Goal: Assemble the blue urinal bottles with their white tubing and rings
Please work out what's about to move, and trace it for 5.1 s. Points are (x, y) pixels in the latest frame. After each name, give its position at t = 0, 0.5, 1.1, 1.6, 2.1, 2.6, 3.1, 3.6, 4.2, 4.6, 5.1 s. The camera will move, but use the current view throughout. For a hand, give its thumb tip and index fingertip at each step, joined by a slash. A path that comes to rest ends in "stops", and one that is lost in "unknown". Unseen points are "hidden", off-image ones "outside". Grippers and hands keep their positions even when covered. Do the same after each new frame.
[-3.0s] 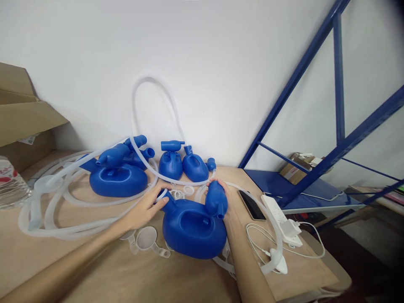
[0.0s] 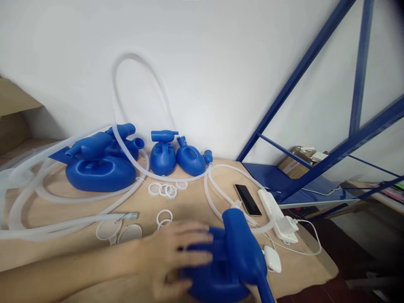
blue urinal bottle: (211, 271) (199, 221) (192, 215) (193, 214) (195, 215) (197, 214) (193, 215) stops
blue urinal funnel with handle: hidden (224, 197) (214, 186) (207, 179) (207, 180) (206, 175) (200, 164) (190, 172) (193, 175) (188, 176) (190, 194)
white plastic ring: (165, 226) (165, 226) (165, 226) (164, 223) (154, 213) (164, 222) (159, 160) (163, 165) (169, 172) (166, 174) (167, 194)
left hand: (193, 279)/(215, 270) (104, 237)/(122, 228) (158, 232)/(172, 220) (160, 223)/(165, 216) (162, 220)/(167, 210) (165, 231)/(167, 215) (167, 164)/(152, 161) (169, 174)/(170, 146) (174, 182)/(178, 155) (170, 184)/(174, 156) (173, 208)/(186, 182)

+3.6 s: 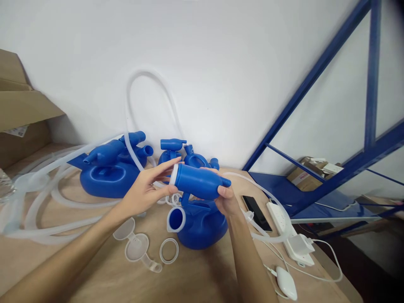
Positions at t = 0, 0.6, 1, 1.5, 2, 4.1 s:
blue urinal funnel with handle: (199, 183) (203, 186) (201, 188) (204, 207) (189, 232) (231, 205)
white plastic ring: (174, 175) (179, 182) (176, 184) (177, 205) (146, 234) (216, 181)
left hand: (182, 186)/(182, 157) (185, 194)/(189, 166) (182, 195)/(186, 167) (185, 221)/(199, 195) (164, 229)/(194, 199) (123, 199)/(130, 198)
right hand: (215, 186)/(201, 168) (217, 183)/(202, 173) (198, 209)/(202, 172) (202, 197)/(191, 197) (166, 255)/(171, 203) (216, 227)/(223, 203)

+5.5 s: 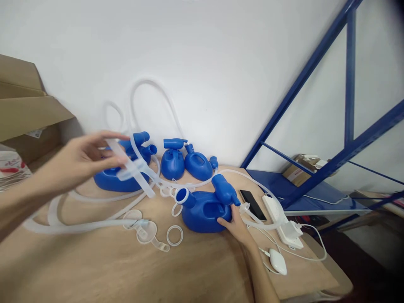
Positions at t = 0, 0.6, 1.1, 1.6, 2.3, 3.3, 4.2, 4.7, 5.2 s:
white corrugated tube with cap: (69, 227) (67, 232) (90, 166) (109, 218) (109, 216) (93, 163) (99, 168) (96, 163) (88, 163)
left hand: (140, 162)/(136, 149) (182, 191)/(175, 189) (178, 187)/(185, 183) (186, 207)/(193, 188) (183, 207)/(196, 192) (183, 197)/(184, 191) (194, 196)/(191, 197) stops
right hand: (218, 215)/(224, 195) (216, 217)/(225, 193) (214, 221)/(224, 191) (214, 222)/(223, 196) (213, 226)/(221, 204) (212, 221)/(221, 201) (210, 222)/(218, 199) (211, 222)/(220, 200) (212, 214)/(232, 192)

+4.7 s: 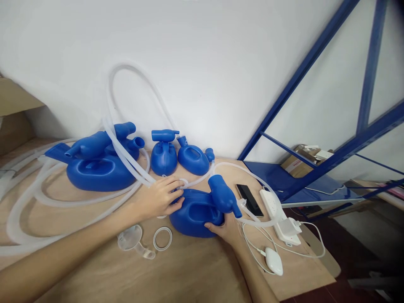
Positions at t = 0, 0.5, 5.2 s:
blue urinal bottle: (195, 214) (195, 213) (194, 204)
blue urinal funnel with handle: (223, 195) (223, 195) (206, 164)
white plastic ring: (214, 177) (214, 177) (195, 155)
white corrugated tube with cap: (41, 166) (32, 165) hidden
right hand: (204, 222)/(214, 197) (204, 214)/(226, 188) (205, 163)/(207, 155)

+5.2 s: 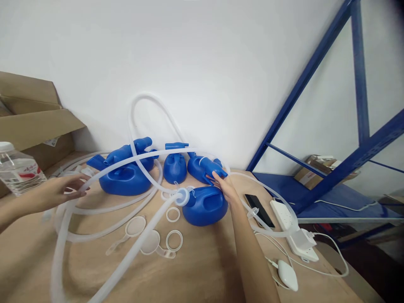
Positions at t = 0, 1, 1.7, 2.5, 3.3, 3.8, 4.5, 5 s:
blue urinal funnel with handle: (213, 170) (225, 159) (225, 152) (228, 160) (218, 160) (220, 168) (215, 175) (208, 183)
white plastic ring: (203, 162) hidden (223, 134) (244, 155) (240, 160) (247, 169) (245, 177) (236, 186)
white corrugated tube with cap: hidden hidden (110, 179) (102, 182) (100, 181) (100, 180) stops
right hand: (212, 171)/(214, 164) (229, 161)/(231, 153) (237, 157)/(238, 150) (226, 162)/(230, 158) (209, 165)/(218, 150) (229, 172)/(228, 152) (216, 198)/(231, 161) (201, 197)/(224, 166)

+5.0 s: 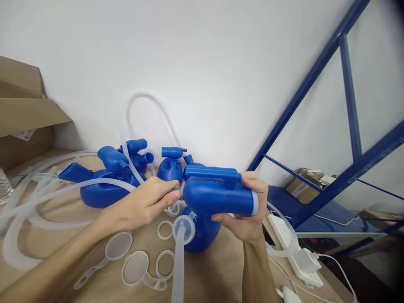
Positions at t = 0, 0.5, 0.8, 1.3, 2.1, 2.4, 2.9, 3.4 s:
blue urinal funnel with handle: (219, 196) (239, 171) (231, 174) (227, 175) (226, 186) (221, 188) (219, 182) (219, 176)
white plastic ring: (255, 203) (269, 183) (265, 185) (260, 185) (261, 195) (253, 198) (251, 192) (249, 181)
left hand: (183, 190)/(169, 205) (181, 175)/(182, 178) (180, 170)/(190, 177) (178, 169)/(181, 186) (192, 186)/(171, 198) (190, 191)/(172, 196) (189, 187)/(174, 204) (187, 183)/(173, 203)
right hand: (210, 214)/(240, 177) (235, 179)/(261, 159) (228, 186)/(255, 161) (221, 190)/(250, 161) (216, 201)/(252, 166) (213, 202)/(237, 174) (210, 198)/(235, 169) (222, 180)/(233, 157)

